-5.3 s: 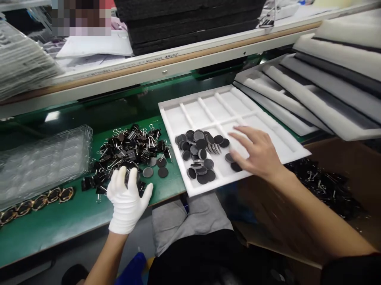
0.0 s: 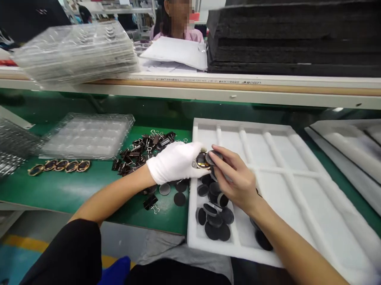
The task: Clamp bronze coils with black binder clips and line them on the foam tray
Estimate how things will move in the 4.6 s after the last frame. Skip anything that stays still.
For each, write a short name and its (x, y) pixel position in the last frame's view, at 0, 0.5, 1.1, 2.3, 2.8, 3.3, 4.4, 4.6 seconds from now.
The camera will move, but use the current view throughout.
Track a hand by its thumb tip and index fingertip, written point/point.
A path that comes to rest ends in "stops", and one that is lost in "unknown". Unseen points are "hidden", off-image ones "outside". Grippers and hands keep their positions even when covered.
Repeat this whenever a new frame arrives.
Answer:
bronze coil ring: (203, 160) (206, 166) (199, 167) (212, 167) (210, 179) (212, 175) stops
black round disc: (214, 158) (208, 165) (205, 171) (214, 169) (212, 181) (214, 176) stops
black binder clip: hidden hidden hidden (187, 168) (201, 164) (207, 160) (207, 162) (209, 161)
left hand: (207, 165)/(202, 151) (212, 170)/(202, 159) (205, 172)/(191, 173) (171, 172)/(169, 177) (191, 165)/(177, 170) (202, 172)/(176, 174) (202, 175)/(181, 174) (198, 174)/(181, 172)
right hand: (218, 168)/(209, 154) (210, 165)/(206, 160) (205, 174)/(202, 164) (216, 163)/(213, 164) (213, 176)/(210, 175) (214, 172)/(211, 171) stops

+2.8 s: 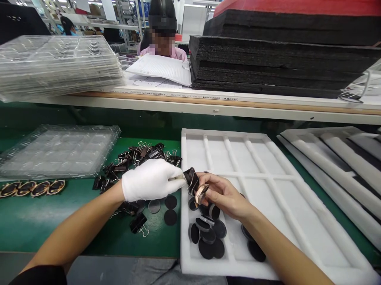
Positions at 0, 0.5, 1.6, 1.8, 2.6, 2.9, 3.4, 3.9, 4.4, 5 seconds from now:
bronze coil ring: (201, 193) (203, 189) (203, 190) (204, 190) (216, 168) (214, 172) (213, 174) (215, 172) (224, 170) (218, 174)
black round disc: (204, 195) (205, 190) (204, 193) (205, 191) (217, 169) (216, 173) (214, 175) (217, 174) (226, 172) (220, 176)
black binder clip: (191, 178) (197, 174) (197, 175) (199, 173) (202, 177) (204, 178) (205, 178) (207, 176) (222, 180) (216, 186)
left hand: (182, 179)/(167, 186) (193, 187)/(166, 191) (193, 189)/(171, 189) (189, 188)/(171, 187) (192, 190)/(171, 187) (194, 191)/(173, 190) (197, 191)/(175, 191) (195, 188)/(175, 189) (169, 176)/(156, 181) (168, 183)/(161, 184)
right hand: (204, 190)/(201, 189) (205, 186)/(201, 184) (204, 189)/(200, 186) (205, 188)/(202, 185) (220, 168)/(218, 165) (217, 172)/(216, 167) (215, 175)/(213, 169) (215, 174)/(212, 168) (222, 164)/(220, 169) (218, 170)/(215, 176)

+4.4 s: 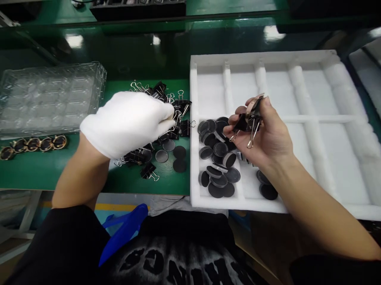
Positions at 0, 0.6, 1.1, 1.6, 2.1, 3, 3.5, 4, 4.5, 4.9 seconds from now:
bronze coil ring: (254, 107) (245, 113) (218, 150) (229, 144) (234, 137) (227, 162) (255, 136) (242, 153) (232, 133) (235, 111)
black round disc: (257, 109) (248, 116) (220, 152) (231, 148) (236, 139) (249, 138) (255, 137) hidden hidden hidden
black binder clip: (247, 123) (239, 131) (212, 160) (221, 159) (223, 155) (241, 162) (274, 137) (255, 153) (256, 132) (257, 107)
black binder clip: hidden (181, 130) (193, 129) (211, 127) (212, 121) (209, 145) (228, 138) (228, 158) (225, 136) (218, 114)
left hand: (171, 122)/(155, 130) (171, 132)/(163, 134) (212, 118)/(182, 136) (214, 138)/(181, 140) (207, 127)/(174, 130) (214, 161)/(173, 152) (212, 144)/(178, 143) (219, 169)/(190, 162) (224, 133)/(206, 162) (211, 109)/(201, 133)
right hand: (254, 96)/(247, 107) (248, 105)/(239, 117) (208, 155)/(206, 151) (215, 157)/(217, 150) (221, 143)/(220, 139) (212, 168)/(212, 167) (232, 148)/(235, 139) (241, 160)/(238, 165) (246, 129)/(225, 127) (257, 121)/(287, 61)

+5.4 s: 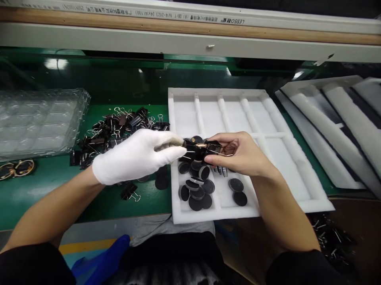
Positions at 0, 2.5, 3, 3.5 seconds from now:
bronze coil ring: (201, 147) (185, 92) (183, 93) (180, 93)
black binder clip: (213, 149) (191, 90) (189, 94) (186, 93)
black binder clip: (190, 150) (179, 93) (177, 92) (175, 93)
left hand: (186, 151)/(186, 150) (122, 139)/(119, 134) unknown
right hand: (202, 164)/(200, 150) (189, 95)/(189, 88) (195, 96)/(196, 88) (191, 132)/(194, 126)

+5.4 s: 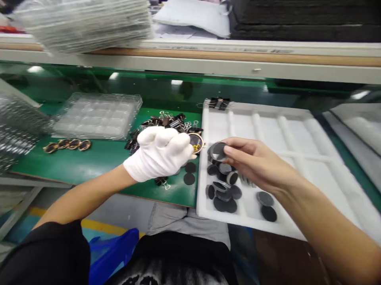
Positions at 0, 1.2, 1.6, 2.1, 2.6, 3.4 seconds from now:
bronze coil ring: (195, 143) (218, 149) (232, 155) (224, 158) (227, 159) (229, 155)
black round disc: (218, 151) (222, 151) (235, 157) (226, 161) (228, 162) (229, 158)
black binder clip: hidden hidden hidden (134, 141) (131, 122) (221, 147)
left hand: (188, 152)/(185, 150) (218, 156)/(207, 157) (157, 119)/(139, 130) (133, 141)/(121, 146) (125, 118)/(114, 129) (213, 156)/(193, 151)
right hand: (221, 149)/(219, 150) (219, 159)/(221, 146) (229, 158)/(229, 155) (223, 163)/(223, 157) (224, 161)/(222, 158) (226, 161)/(225, 152)

